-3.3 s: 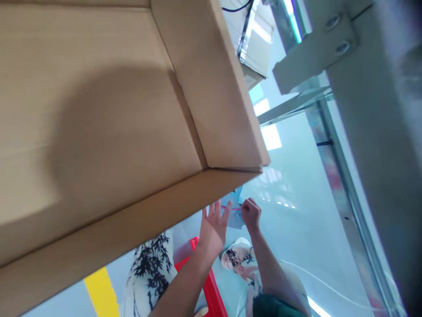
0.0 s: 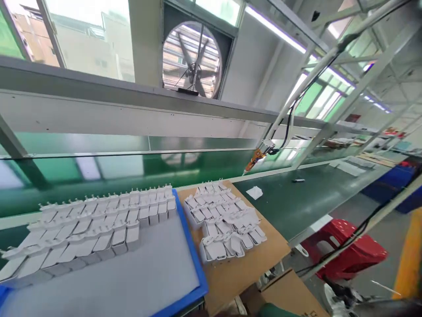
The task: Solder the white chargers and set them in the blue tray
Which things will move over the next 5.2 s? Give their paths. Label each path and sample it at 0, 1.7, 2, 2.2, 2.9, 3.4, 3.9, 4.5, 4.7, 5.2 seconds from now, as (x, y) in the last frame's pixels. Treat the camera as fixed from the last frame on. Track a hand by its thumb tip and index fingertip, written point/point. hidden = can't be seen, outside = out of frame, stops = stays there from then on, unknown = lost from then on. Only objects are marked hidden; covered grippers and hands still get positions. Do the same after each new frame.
orange pen-style dispensing tool: (257, 156) (257, 156) (256, 156) (256, 157) (353, 215) (340, 210) (332, 206) (361, 214) (350, 208) (332, 201)
white charger: (205, 253) (205, 253) (205, 253) (205, 253) (205, 253) (207, 259) (205, 257) (204, 246) stops

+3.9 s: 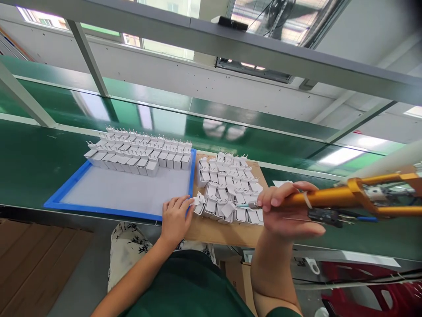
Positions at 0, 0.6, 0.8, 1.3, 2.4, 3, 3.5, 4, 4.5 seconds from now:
orange pen-style dispensing tool: (349, 195) (349, 182) (336, 171) (321, 161) (327, 160) (334, 167) hidden hidden hidden
white charger: (198, 205) (199, 197) (196, 193) (195, 192) (198, 190) (194, 191) (201, 199) stops
left hand: (193, 207)/(193, 201) (200, 205)/(200, 190) (197, 202)/(197, 184) (197, 197)/(197, 182) (198, 197)/(199, 182) (196, 200)/(195, 185) (206, 206)/(199, 190) stops
right hand: (323, 233)/(296, 187) (297, 228)/(274, 183) (273, 204)/(267, 173) (263, 195)/(263, 170) (264, 192)/(265, 169) (270, 204)/(268, 173) (276, 217)/(264, 176) (268, 203)/(266, 177) (268, 203)/(266, 178)

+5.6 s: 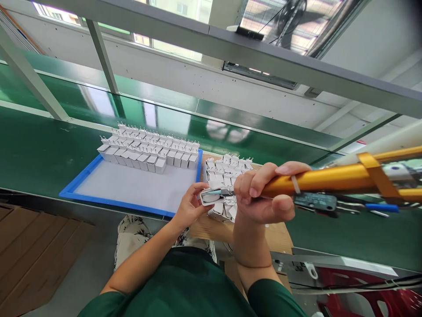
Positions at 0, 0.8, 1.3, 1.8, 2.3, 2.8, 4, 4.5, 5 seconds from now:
orange pen-style dispensing tool: (356, 178) (338, 186) (322, 186) (321, 185) (319, 186) (320, 185) (320, 181) (319, 180) (314, 181)
white charger: (210, 196) (187, 192) (178, 189) (178, 188) (180, 191) (178, 193) (181, 194) (182, 194) (177, 194)
left hand: (215, 206)/(208, 189) (188, 200)/(186, 189) (184, 191)/(177, 186) (179, 193)/(178, 183) (178, 193)/(179, 183) (180, 197)/(183, 188) (178, 194)/(185, 193) (181, 195)/(186, 195) (177, 195)/(177, 191)
right hand: (282, 198)/(282, 178) (303, 219)/(286, 184) (306, 213)/(289, 182) (305, 211)/(289, 182) (307, 211)/(289, 181) (306, 211)/(289, 182) (298, 204)/(287, 178) (297, 200)/(286, 176) (296, 200)/(285, 176)

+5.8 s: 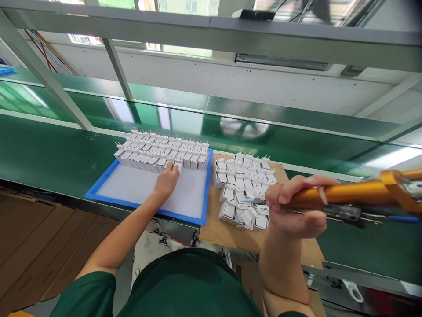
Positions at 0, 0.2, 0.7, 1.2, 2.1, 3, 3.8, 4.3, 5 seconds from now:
orange pen-style dispensing tool: (369, 193) (370, 195) (388, 201) (360, 202) (352, 197) (349, 188) (368, 192) (366, 192) (376, 213)
white charger: (228, 211) (228, 211) (229, 210) (208, 203) (191, 196) (203, 198) (210, 201) stops
left hand: (175, 174)/(178, 170) (185, 179)/(184, 172) (232, 219)/(226, 196) (204, 211)/(207, 197) (191, 194)/(191, 188) (203, 205)/(205, 186) (204, 208)/(209, 187) (204, 209)/(209, 188) (214, 213)/(210, 192)
right hand: (322, 217)/(310, 187) (325, 221)/(311, 189) (329, 226)/(316, 191) (332, 231)/(322, 193) (325, 223)/(313, 187) (303, 233)/(292, 178) (295, 222)/(298, 181) (298, 222)/(299, 182) (308, 283)/(303, 196)

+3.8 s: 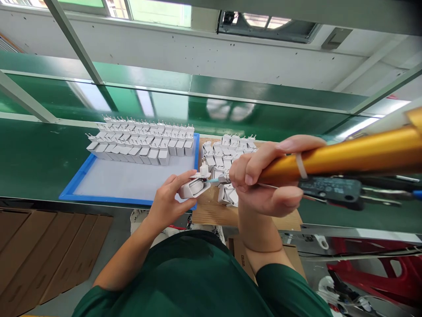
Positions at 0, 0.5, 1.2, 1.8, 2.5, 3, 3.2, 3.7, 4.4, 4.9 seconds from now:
orange pen-style dispensing tool: (363, 157) (361, 157) hidden hidden hidden hidden hidden (374, 188) (355, 185) (350, 182)
white charger: (194, 188) (194, 187) (198, 190) hidden hidden (192, 212) (193, 209) (186, 199) (183, 197) (180, 197)
left hand: (193, 194)/(196, 173) (193, 195)/(196, 173) (204, 197)/(198, 178) (216, 200)/(209, 177) (216, 200)/(210, 177) (216, 200)/(209, 177) (215, 200)/(209, 178) (205, 198)/(201, 179) (202, 201)/(198, 181) (201, 200)/(197, 182)
right hand: (282, 199)/(285, 155) (285, 200)/(286, 155) (296, 263)/(291, 171) (314, 256)/(302, 173) (328, 249)/(300, 178) unknown

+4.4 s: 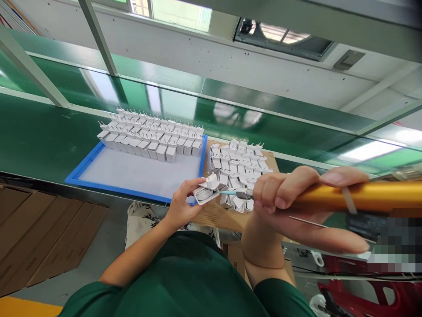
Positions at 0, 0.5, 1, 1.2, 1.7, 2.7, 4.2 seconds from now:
orange pen-style dispensing tool: (388, 198) (378, 196) (374, 193) (372, 193) (405, 193) (407, 195) (346, 133)
white charger: (207, 192) (206, 193) (206, 193) (206, 193) (218, 192) (221, 193) (192, 185)
left hand: (206, 201)/(205, 181) (205, 201)/(204, 182) (204, 201)/(204, 182) (204, 201)/(204, 182) (222, 200)/(218, 180) (224, 202)/(221, 180) (196, 195)/(192, 176)
right hand: (368, 256)/(327, 190) (407, 278)/(328, 190) (377, 259)/(325, 187) (369, 251)/(325, 186) (415, 278)/(330, 191) (375, 269)/(325, 195) (287, 147)/(304, 139)

